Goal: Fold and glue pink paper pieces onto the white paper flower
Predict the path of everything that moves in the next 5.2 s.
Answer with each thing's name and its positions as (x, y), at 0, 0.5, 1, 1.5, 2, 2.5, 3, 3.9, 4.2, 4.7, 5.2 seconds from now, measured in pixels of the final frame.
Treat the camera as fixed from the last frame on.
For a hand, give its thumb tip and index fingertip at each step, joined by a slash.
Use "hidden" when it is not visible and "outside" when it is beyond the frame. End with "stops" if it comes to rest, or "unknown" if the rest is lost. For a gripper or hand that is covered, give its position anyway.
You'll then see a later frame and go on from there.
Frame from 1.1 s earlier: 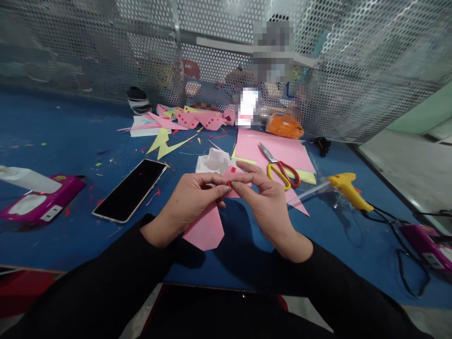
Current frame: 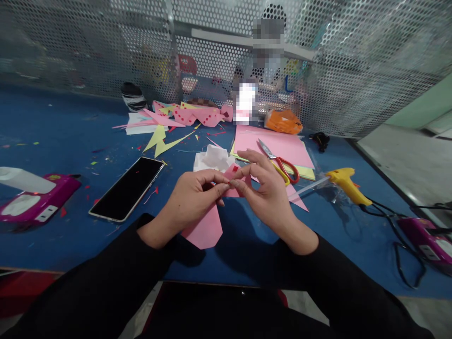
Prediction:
small red square gem: (236, 177) (244, 172) (237, 177) (235, 179) (232, 181) (230, 182) (230, 183) (231, 182) (231, 182) (233, 178) (234, 179)
right hand: (233, 178)/(233, 181) (244, 169)/(246, 174) (239, 174)/(240, 181) (235, 178)/(237, 182) (235, 178)/(236, 182) (235, 180)/(235, 183) (241, 175)/(241, 172) (234, 178)/(238, 174) (234, 177)/(238, 174) (240, 171)/(241, 171) (230, 178)/(237, 171)

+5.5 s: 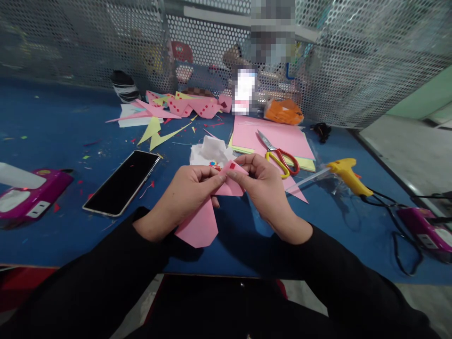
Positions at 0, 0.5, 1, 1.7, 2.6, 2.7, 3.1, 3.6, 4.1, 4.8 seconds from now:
pink paper glasses-shaped cutout: (208, 201) (207, 199) (207, 198) (207, 200) (209, 200) (209, 198) (205, 194) (203, 193) (203, 191) (205, 190)
yellow hot glue gun: (345, 170) (345, 170) (345, 170) (345, 170) (345, 170) (345, 170) (345, 168) (387, 154) (272, 197) (267, 200)
small red square gem: (231, 171) (232, 172) (230, 170) hidden (231, 172) (230, 170) (224, 165) (223, 162) (219, 156) (221, 158)
left hand: (232, 175)/(229, 188) (231, 174)/(225, 187) (227, 173)/(219, 188) (230, 172)/(226, 185) (234, 178)/(228, 187) (232, 177)/(225, 187) (228, 173)/(220, 181) (225, 170)/(221, 180) (222, 168)/(222, 172) (222, 166)/(222, 174)
right hand: (227, 170)/(235, 164) (234, 160)/(235, 162) (278, 133)/(274, 164) (227, 169)/(232, 158) (229, 165)/(234, 160) (243, 157)/(244, 153) (339, 175)/(352, 182) (362, 164)/(366, 170) (255, 205)/(255, 200) (251, 203)/(258, 205)

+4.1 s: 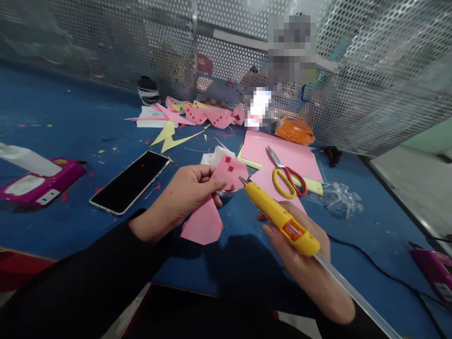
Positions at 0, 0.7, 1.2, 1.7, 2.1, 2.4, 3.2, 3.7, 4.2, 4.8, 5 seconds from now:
pink paper glasses-shaped cutout: (211, 201) (213, 200) (213, 200) (213, 202) (214, 202) (213, 203) (213, 203) (213, 202) (213, 202) (209, 193) (210, 191)
yellow hot glue gun: (282, 219) (276, 221) (274, 220) (274, 220) (275, 220) (275, 220) (275, 218) (274, 217) (275, 215) (318, 199) (397, 184)
small red square gem: (231, 169) (232, 170) (234, 171) (234, 171) (234, 171) (234, 172) (234, 172) (233, 172) (233, 172) (226, 163) (227, 160)
left hand: (232, 181)/(231, 184) (234, 179)/(232, 186) (234, 181)/(232, 187) (234, 180)/(232, 187) (234, 181)/(233, 187) (234, 180)/(233, 186) (234, 181)/(233, 186) (237, 181)/(233, 187) (232, 182)/(231, 186) (227, 175)/(224, 180) (229, 173)/(222, 180)
right hand: (263, 224)/(263, 219) (258, 221)/(266, 224) (257, 219)/(268, 225) (257, 221)/(273, 230) (257, 221)/(273, 229) (257, 221)/(275, 230) (258, 221)/(274, 231) (257, 220)/(275, 229) (258, 218)/(272, 227) (303, 203)/(287, 207) (375, 181)/(354, 188)

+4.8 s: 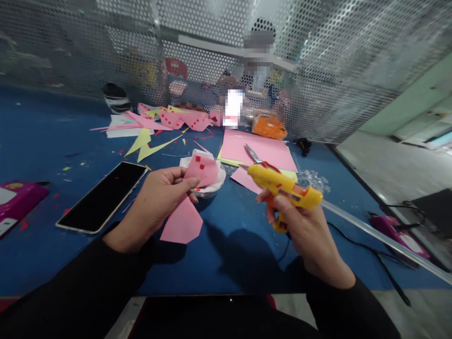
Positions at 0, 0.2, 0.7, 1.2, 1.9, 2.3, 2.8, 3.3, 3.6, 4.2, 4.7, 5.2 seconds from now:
pink paper glasses-shaped cutout: (188, 198) (188, 196) (186, 193) (177, 187) (171, 183) (171, 185) (171, 186) (170, 185) (173, 188) (189, 202) (192, 198) (192, 204)
yellow hot glue gun: (284, 189) (343, 167) (323, 175) (317, 177) (319, 184) stops
small red square gem: (202, 167) (202, 164) (199, 162) (187, 154) (177, 148) (179, 149) (179, 150) (178, 149) (182, 154) (206, 173) (213, 169) (211, 173)
small red square gem: hidden hidden hidden hidden hidden hidden hidden hidden (210, 163) (215, 178) (219, 173) (212, 179)
left hand: (204, 178)/(202, 183) (205, 176)/(200, 184) (202, 174)/(198, 180) (193, 168)/(189, 171) (183, 161)/(182, 164) (184, 163)/(183, 167) (183, 162)/(183, 167) (184, 164)/(182, 167) (189, 165)/(186, 168) (204, 184)/(206, 185) (205, 185)/(196, 171) (209, 185)/(209, 187)
right hand: (272, 194)/(262, 200) (328, 167)/(316, 175) (316, 176)/(325, 180) (309, 186)/(325, 181) (207, 178)/(205, 184) (204, 174)/(200, 178) (205, 174)/(201, 175) (204, 169)/(202, 169) (212, 164)/(214, 164) (217, 178)/(218, 179) (220, 175)/(222, 175) (221, 178)/(217, 180)

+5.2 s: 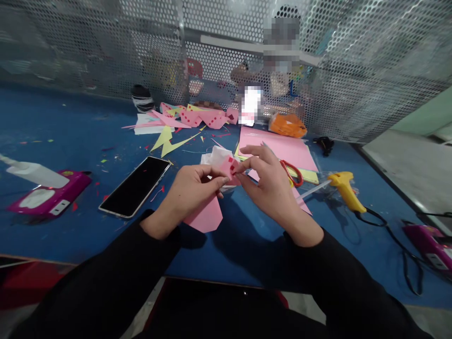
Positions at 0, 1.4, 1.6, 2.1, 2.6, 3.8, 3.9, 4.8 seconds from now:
small red square gem: (233, 173) (233, 177) (247, 164) (238, 172) (233, 177) (230, 177) (230, 177) (229, 181)
left hand: (231, 178)/(229, 181) (232, 178)/(230, 182) (232, 179)/(227, 183) (235, 182)/(226, 169) (234, 182)/(233, 184) stops
right hand: (241, 173)/(238, 174) (240, 173)/(239, 177) (249, 164)/(251, 171) (241, 169)/(243, 175) (238, 173)/(239, 179) (235, 175)/(237, 178) (238, 170)/(241, 167) (235, 174)/(238, 166)

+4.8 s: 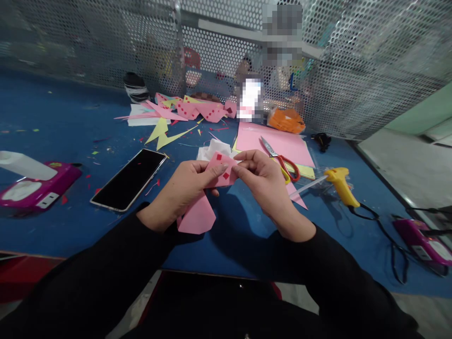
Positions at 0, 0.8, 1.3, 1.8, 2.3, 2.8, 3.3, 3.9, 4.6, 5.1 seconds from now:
pink paper glasses-shaped cutout: (205, 192) (207, 184) (209, 189) (247, 137) (230, 140) (221, 130) (221, 130) (216, 130) (224, 139) (238, 157)
small red square gem: hidden (229, 157) (235, 168) (248, 158) (261, 148) (250, 136) (249, 137) (243, 136) (254, 146) (264, 170)
small red square gem: (226, 175) (231, 167) (236, 179) (272, 154) (254, 157) (245, 146) (243, 147) (238, 144) (247, 154) (256, 175)
left hand: (233, 166)/(228, 178) (228, 165)/(223, 176) (232, 173)/(226, 185) (187, 130)/(182, 125) (205, 145)/(202, 146) (195, 138)/(190, 138) (193, 139)/(190, 136) (189, 136)/(186, 135) (201, 142)/(197, 141) (214, 153)/(211, 155)
right hand: (232, 167)/(235, 160) (232, 161)/(236, 157) (244, 151)/(246, 148) (277, 134)/(279, 129) (270, 137)/(266, 138) (250, 142)/(249, 161) (248, 147)/(249, 163) (257, 148)/(252, 158) (318, 170)/(320, 159) (332, 184)/(336, 184)

